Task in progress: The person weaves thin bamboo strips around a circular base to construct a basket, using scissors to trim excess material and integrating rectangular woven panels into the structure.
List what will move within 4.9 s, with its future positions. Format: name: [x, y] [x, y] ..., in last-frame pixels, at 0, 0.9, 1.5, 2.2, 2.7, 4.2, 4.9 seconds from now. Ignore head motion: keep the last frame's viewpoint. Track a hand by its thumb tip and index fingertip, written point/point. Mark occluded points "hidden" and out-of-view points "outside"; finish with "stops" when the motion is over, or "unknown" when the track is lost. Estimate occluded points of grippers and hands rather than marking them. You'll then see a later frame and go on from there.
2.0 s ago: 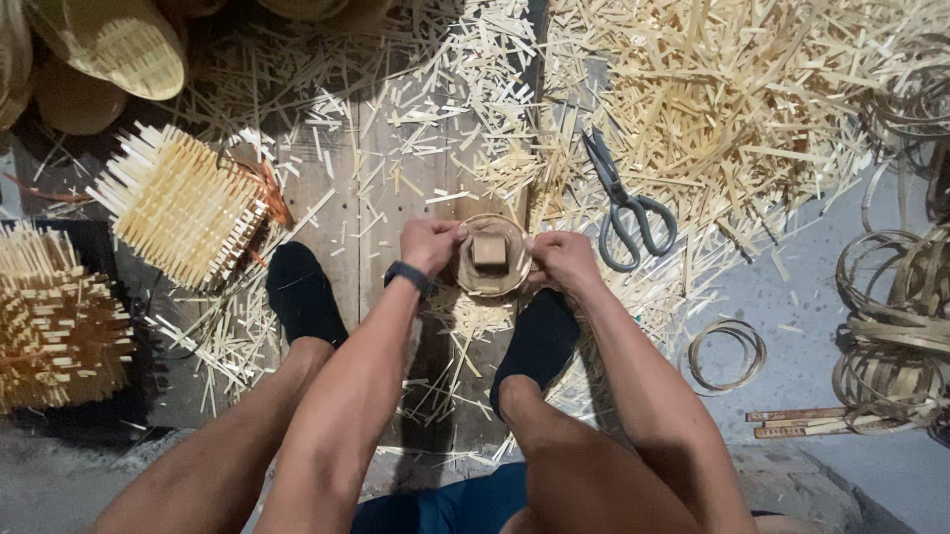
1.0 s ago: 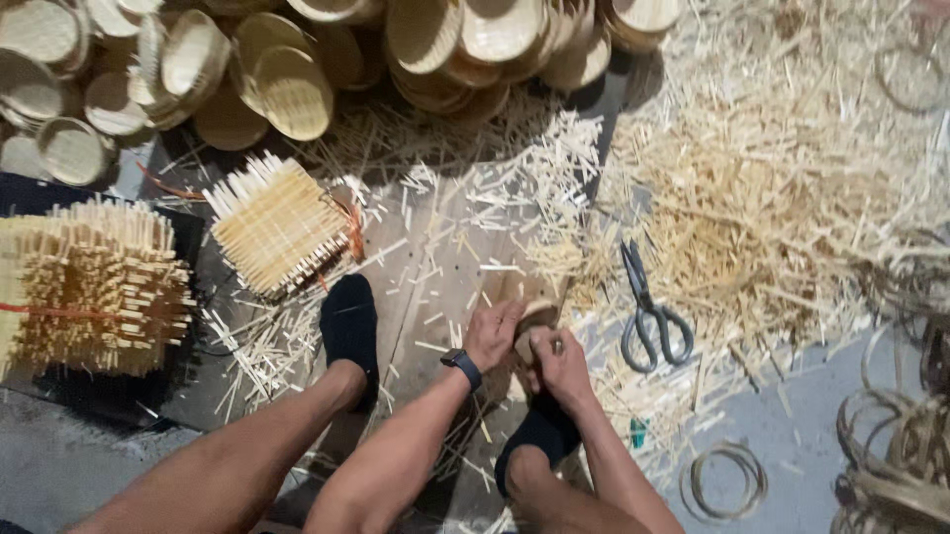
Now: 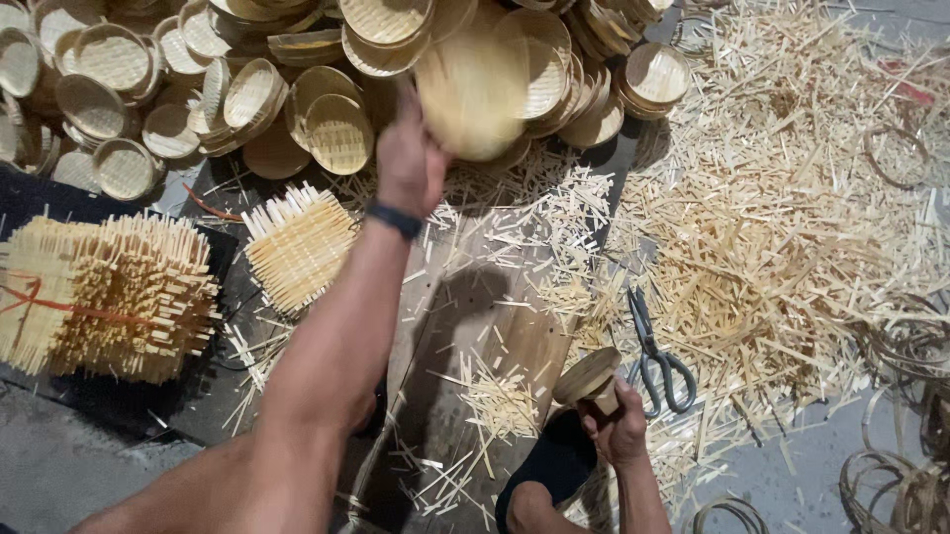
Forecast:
round wooden mold with handle: [588, 378] [523, 347] [519, 346] hidden hidden hidden hidden
rectangular woven bamboo panel: [300, 246] [300, 246] [307, 210] [515, 341] [516, 336] [536, 338] [536, 338]
left hand: [420, 115]/[453, 130] [349, 278]/[333, 256] [328, 237]/[322, 242] [477, 326]/[470, 318] [469, 321]/[459, 310] [473, 328]/[452, 303] [448, 320]/[437, 304]
right hand: [625, 381]/[591, 378] [547, 360]/[538, 373] [567, 357]/[555, 367] [546, 357]/[557, 372] [546, 351]/[558, 366] [690, 448]/[694, 447] outside

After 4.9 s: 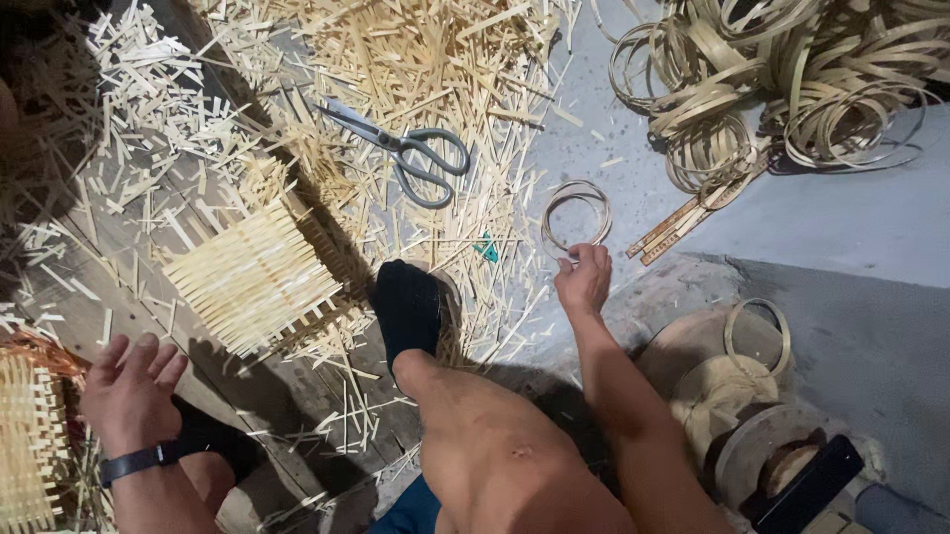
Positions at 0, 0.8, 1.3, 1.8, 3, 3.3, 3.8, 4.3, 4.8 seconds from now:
thin bamboo ring: [576, 220] [622, 201] [440, 214] [359, 265] [335, 304] [294, 277] [225, 228] [263, 255] [273, 261]
left hand: [146, 346]/[124, 342] [169, 298]/[146, 287] [339, 225]/[367, 209] [227, 265]/[276, 266] outside/[150, 352] [30, 267]/[123, 292] [66, 278]/[72, 306] [164, 299]/[156, 292] [191, 296]/[178, 293]
right hand: [562, 260]/[572, 251] [652, 178]/[635, 193] [486, 186]/[462, 212] [305, 222]/[347, 242] [137, 369]/[97, 373] [120, 314]/[106, 291] [147, 240]/[197, 268] [256, 250]/[261, 239] [261, 247]/[265, 237]

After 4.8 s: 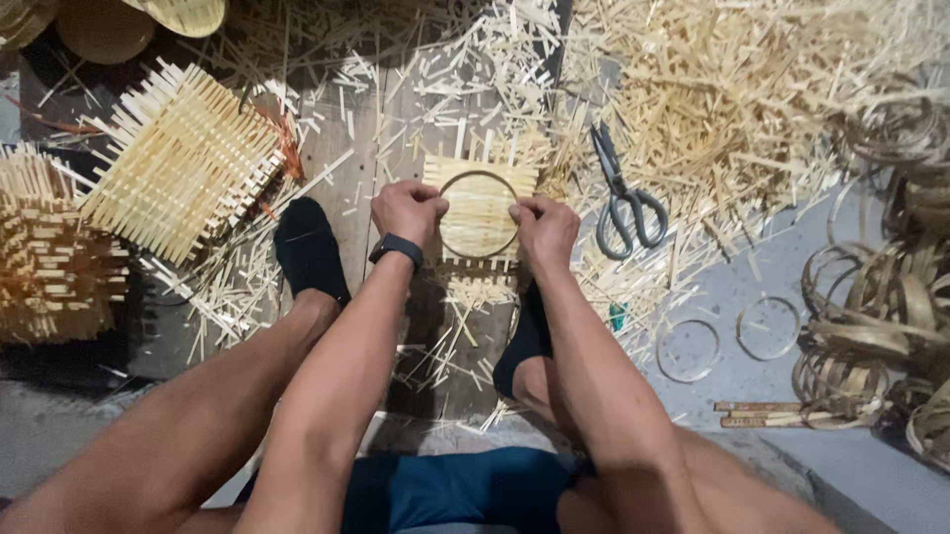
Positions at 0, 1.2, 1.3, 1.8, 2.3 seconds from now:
left hand: [440, 202]/[433, 193] [442, 199]/[428, 205] [444, 193]/[428, 192] [495, 177]/[477, 186] [488, 173]/[476, 184]
right hand: [515, 207]/[521, 201] [515, 205]/[522, 203] [520, 201]/[527, 214] [478, 243]/[475, 256] [515, 199]/[519, 205]

